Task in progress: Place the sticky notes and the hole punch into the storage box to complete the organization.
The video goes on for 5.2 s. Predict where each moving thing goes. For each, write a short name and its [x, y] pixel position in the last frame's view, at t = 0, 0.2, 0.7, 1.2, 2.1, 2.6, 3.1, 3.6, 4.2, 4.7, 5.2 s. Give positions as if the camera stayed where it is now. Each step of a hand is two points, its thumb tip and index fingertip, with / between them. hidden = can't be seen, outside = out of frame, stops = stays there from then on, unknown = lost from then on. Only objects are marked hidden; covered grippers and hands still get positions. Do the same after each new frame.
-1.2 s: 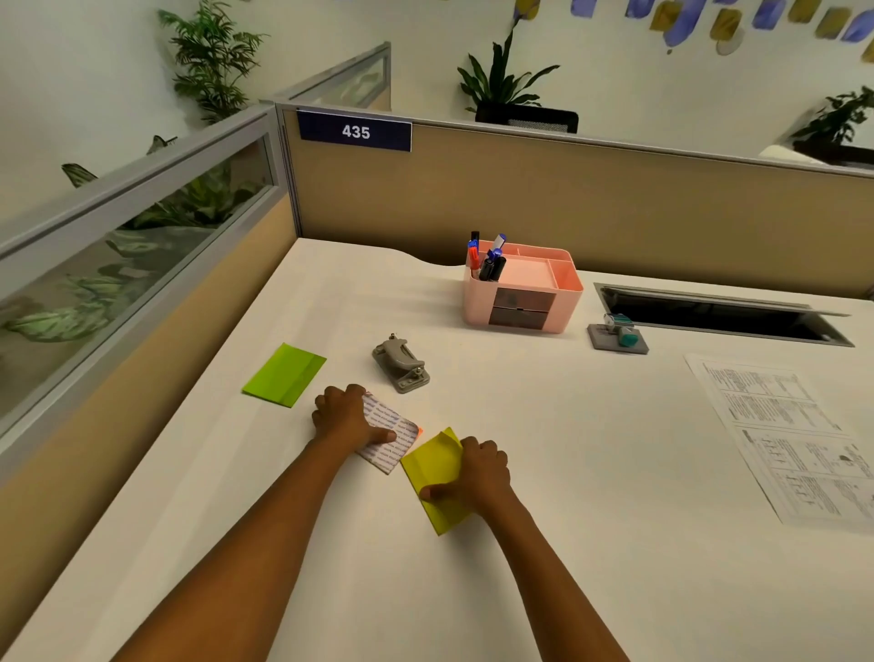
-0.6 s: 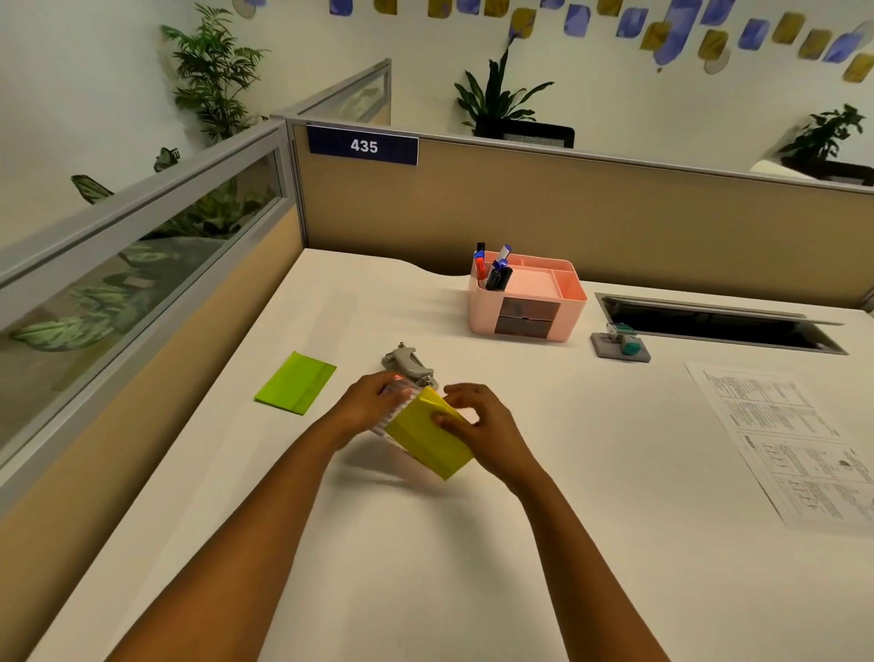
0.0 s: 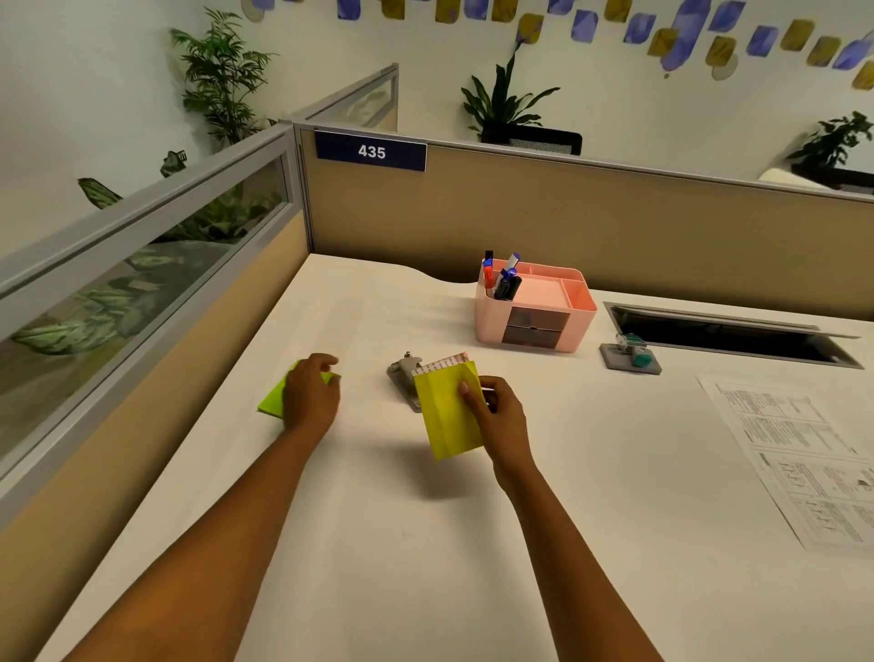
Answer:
yellow sticky note pad: [449, 410] [456, 403] [447, 400] [435, 386] [504, 422] [507, 414] [529, 396] [600, 292] [584, 278] [580, 291] [586, 296]
orange sticky note pad with white printed backing: [441, 364] [450, 358] [443, 357] [437, 340] [504, 394] [500, 385] hidden hidden hidden hidden hidden
green sticky note pad: [279, 396] [311, 384] [313, 385] [402, 354] [511, 386] hidden hidden hidden hidden hidden hidden
left hand: [331, 377]/[333, 362] [316, 392]/[283, 367] [315, 385]/[288, 385] [399, 356]/[414, 359] [496, 413]/[483, 391] [496, 404]/[485, 382] [517, 387]/[501, 351] [502, 378]/[508, 365] [498, 375]/[494, 355] [497, 375]/[494, 355] [475, 380]/[487, 364]
right hand: [464, 379]/[466, 381] [471, 376]/[474, 376] [461, 379]/[467, 376] [457, 366]/[456, 361] [523, 418]/[527, 381] [512, 407]/[512, 374] [536, 387]/[533, 365] [618, 284]/[610, 282] [585, 289]/[585, 292] [576, 298]/[582, 291] [561, 323]/[573, 307]

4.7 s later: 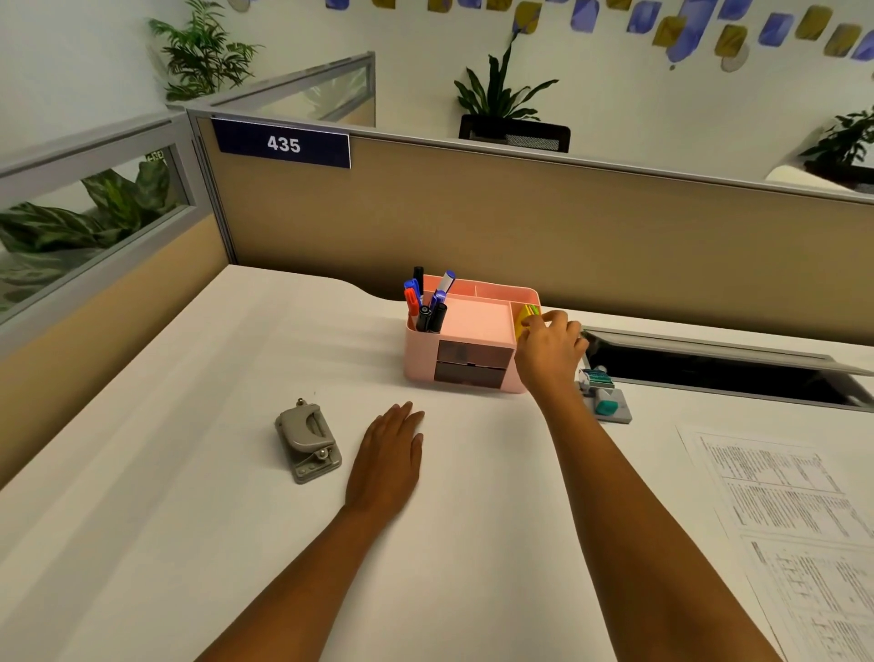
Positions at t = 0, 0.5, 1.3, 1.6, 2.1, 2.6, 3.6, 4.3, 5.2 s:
gray metal hole punch: [309, 440] [309, 440] [316, 435] [318, 435] [331, 443] [363, 410] [498, 308] [480, 309] [479, 309]
left hand: [414, 429]/[416, 400] [377, 441]/[396, 419] [285, 399]/[289, 394] [289, 406]/[300, 406] [290, 399]/[298, 421] [329, 398]/[342, 395] [389, 384]/[396, 376] [404, 412]/[409, 391] [404, 410]/[410, 388]
right hand: [522, 328]/[533, 319] [494, 366]/[511, 344] [276, 483]/[343, 419] [298, 465]/[338, 418] [329, 482]/[349, 420] [374, 437]/[397, 382] [512, 317]/[527, 303] [509, 312]/[513, 309] [503, 318]/[513, 308]

